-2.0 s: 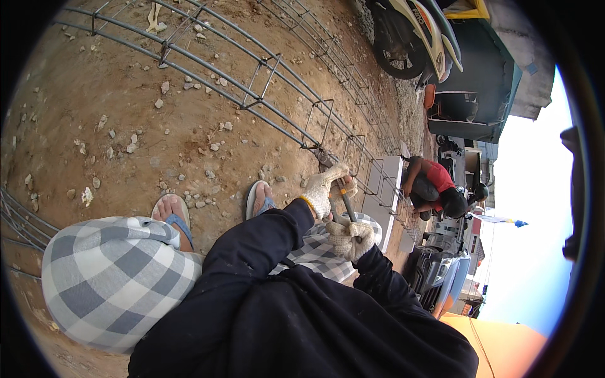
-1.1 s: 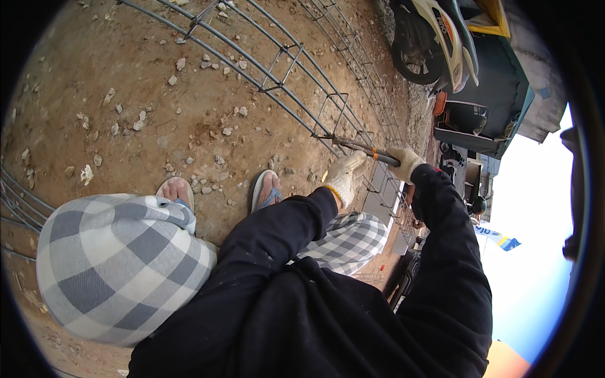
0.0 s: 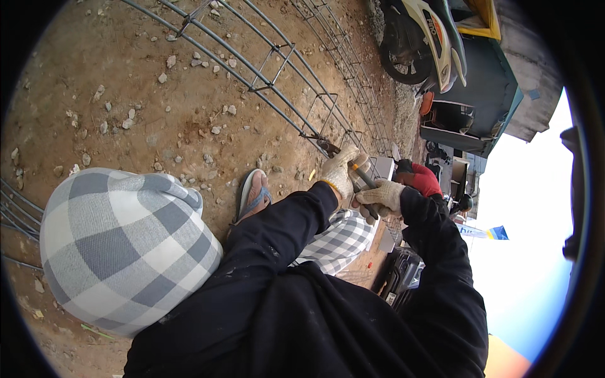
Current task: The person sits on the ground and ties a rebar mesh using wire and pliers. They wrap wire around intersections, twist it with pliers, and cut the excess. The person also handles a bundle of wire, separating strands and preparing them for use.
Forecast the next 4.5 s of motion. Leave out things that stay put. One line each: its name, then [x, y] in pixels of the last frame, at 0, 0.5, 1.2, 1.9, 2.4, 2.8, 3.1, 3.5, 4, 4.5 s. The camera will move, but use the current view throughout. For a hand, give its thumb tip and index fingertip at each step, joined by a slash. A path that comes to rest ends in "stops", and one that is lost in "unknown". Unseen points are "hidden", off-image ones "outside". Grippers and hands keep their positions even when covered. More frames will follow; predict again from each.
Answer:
pliers with orange-banded handles: [353, 166] [344, 159] [342, 164] [396, 207] [298, 244] [310, 244] [313, 224] stops
left hand: [351, 147]/[353, 149] [343, 139]/[344, 143] [342, 142]/[341, 148] [349, 151]/[346, 147] [346, 85]/[350, 98] outside/[360, 9] [271, 33]/outside [210, 285]/[142, 308] [232, 282]/[162, 289] [237, 282]/[156, 282]
right hand: [359, 201]/[362, 197] [360, 186]/[363, 182] [346, 212]/[341, 207] [388, 228]/[378, 229] [285, 258]/[278, 261] [292, 248]/[284, 252] [288, 227]/[281, 226] [313, 240]/[340, 197] [306, 191]/[330, 160] [326, 161]/[353, 138]

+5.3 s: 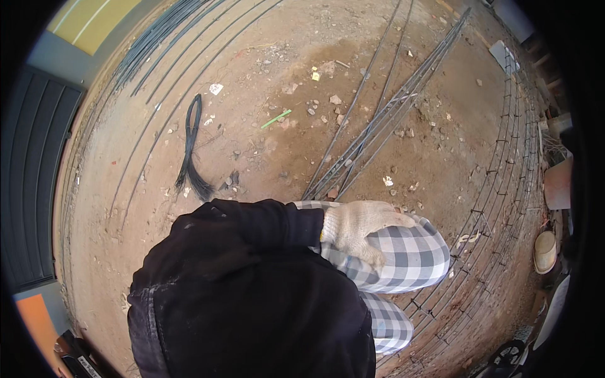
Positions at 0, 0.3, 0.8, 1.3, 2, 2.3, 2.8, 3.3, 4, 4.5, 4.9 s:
folded bundle of dark tie wire: [190, 148] [190, 148] [194, 143] [342, 125] [380, 365] outside [436, 364] [426, 314] [415, 305] [415, 313] [410, 314]
left hand: [377, 266]/[408, 223] [223, 143]/[207, 135] [189, 175]/[185, 176] [281, 130]/[282, 119] [454, 257]/[456, 247] [435, 252]/[438, 245] [418, 247]/[447, 247] [407, 196]/[402, 201] [447, 215]/[453, 201] [422, 198]/[426, 192] [434, 184]/[438, 192]
right hand: [406, 351]/[418, 366] [417, 347]/[429, 359] [396, 336]/[419, 339] [415, 294]/[451, 307] [348, 324]/[380, 320] [328, 333]/[370, 341] [367, 333]/[389, 338] [357, 361]/[386, 356] [364, 368]/[371, 365] [360, 341]/[384, 340] [342, 339]/[365, 340]

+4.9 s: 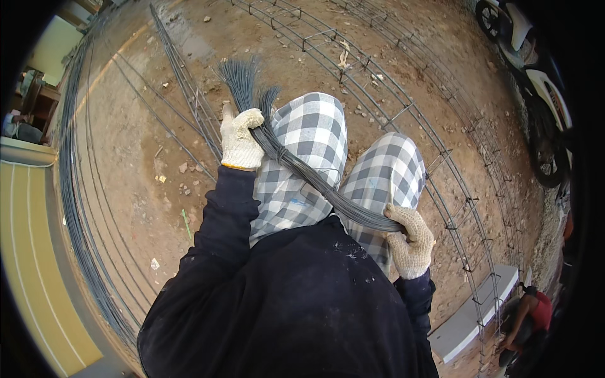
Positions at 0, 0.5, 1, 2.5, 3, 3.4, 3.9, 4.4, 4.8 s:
folded bundle of dark tie wire: [304, 171] [298, 176] [287, 171] [288, 169] [287, 171] [304, 161] [318, 138] [322, 135] [334, 132]
left hand: [240, 105]/[248, 101] [225, 86]/[240, 82] [204, 100]/[219, 83] [244, 109]/[253, 106] [238, 111]/[244, 108] [252, 109]/[253, 118] [268, 72]/[277, 80] [277, 68]/[278, 73] [284, 63]/[281, 73]
right hand: [385, 230]/[391, 205] [383, 245]/[378, 228] [401, 228]/[399, 218] [346, 222]/[349, 193] [357, 212]/[356, 189] [370, 149]/[369, 137] [296, 106]/[306, 97] [363, 183]/[334, 167] [338, 162]/[346, 171]

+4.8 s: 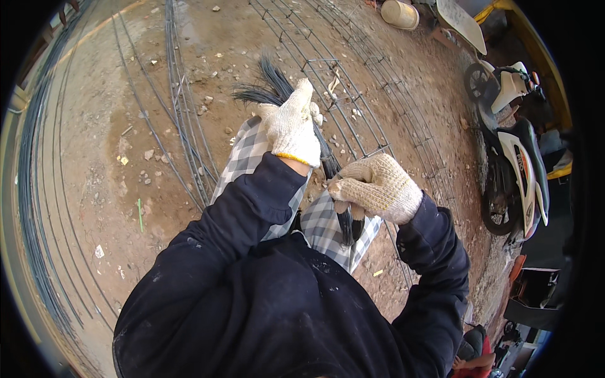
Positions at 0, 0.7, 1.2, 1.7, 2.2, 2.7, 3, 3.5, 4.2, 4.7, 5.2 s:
folded bundle of dark tie wire: [327, 159] [288, 162] [285, 175] [285, 184] [284, 189] [285, 189] [287, 186] [289, 188] [287, 184] [289, 182] [288, 192]
left hand: [301, 82]/[294, 89] [278, 98]/[285, 105] [262, 99]/[296, 88] [260, 102]/[303, 91] [251, 115]/[257, 132] [249, 111]/[259, 130] [255, 111]/[303, 99] [264, 111]/[307, 92] [263, 110]/[311, 96] [267, 103]/[308, 93] [254, 123]/[265, 136]
right hand: [336, 189]/[335, 197] [356, 212]/[331, 153] [323, 267]/[335, 213] [329, 199]/[334, 174] [342, 276]/[337, 264] [320, 241]/[319, 229] [321, 244]/[319, 225] [346, 214]/[343, 205] [327, 218]/[325, 208] [334, 262]/[331, 243] [331, 243]/[318, 226]

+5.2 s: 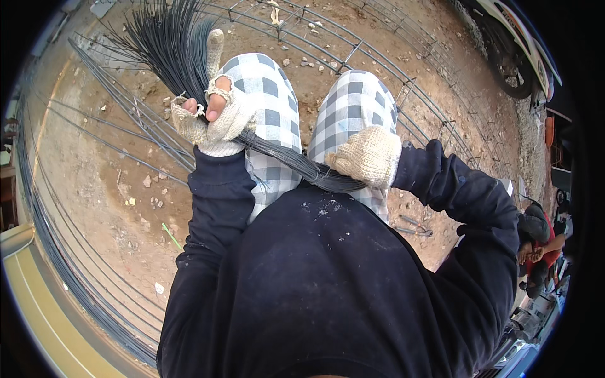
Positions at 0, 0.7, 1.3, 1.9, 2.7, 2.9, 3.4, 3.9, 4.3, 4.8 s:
folded bundle of dark tie wire: [265, 146] [263, 154] [262, 148] [260, 147] [267, 154] [259, 151] [316, 90] [265, 77] [262, 91] [260, 89]
left hand: [186, 105]/[207, 108] [170, 132]/[203, 98] [169, 113]/[205, 117] [169, 103]/[203, 108] [165, 148]/[218, 71] [149, 96]/[188, 64] [217, 149]/[214, 131] [352, 97]/[386, 76] [342, 100]/[359, 91] [345, 101]/[358, 89]
right hand: [348, 171]/[326, 159] [339, 152]/[327, 132] [314, 163]/[322, 169] [327, 199]/[307, 197] [365, 205]/[371, 173] [362, 187]/[362, 164] [404, 133]/[396, 140] [409, 110]/[397, 103] [381, 118]/[381, 103] [376, 119]/[371, 112]

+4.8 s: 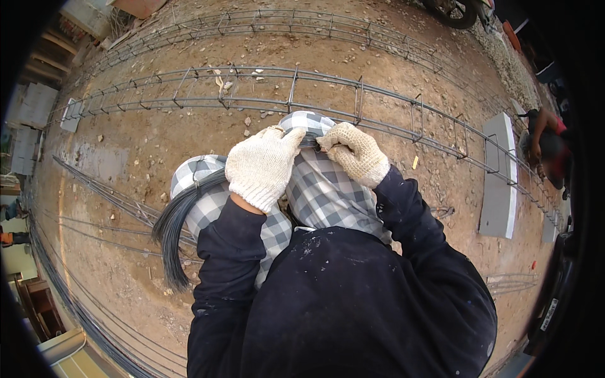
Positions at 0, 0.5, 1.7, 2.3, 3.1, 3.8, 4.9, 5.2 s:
folded bundle of dark tie wire: [219, 177] [220, 174] [200, 177] [198, 173] [198, 168] [208, 163] [242, 177] [227, 179]
left hand: [295, 151]/[300, 133] [302, 145]/[298, 129] [294, 104]/[290, 74] [284, 104]/[279, 79] [279, 97]/[272, 76] [310, 119]/[285, 80] [326, 174]/[326, 146] [293, 228]/[283, 222]
right hand: [335, 148]/[327, 144] [321, 161]/[321, 145] [330, 122]/[321, 108] [308, 109]/[307, 109] [326, 110]/[321, 99] [303, 117]/[306, 121] [409, 150]/[422, 130] [307, 190]/[296, 146]

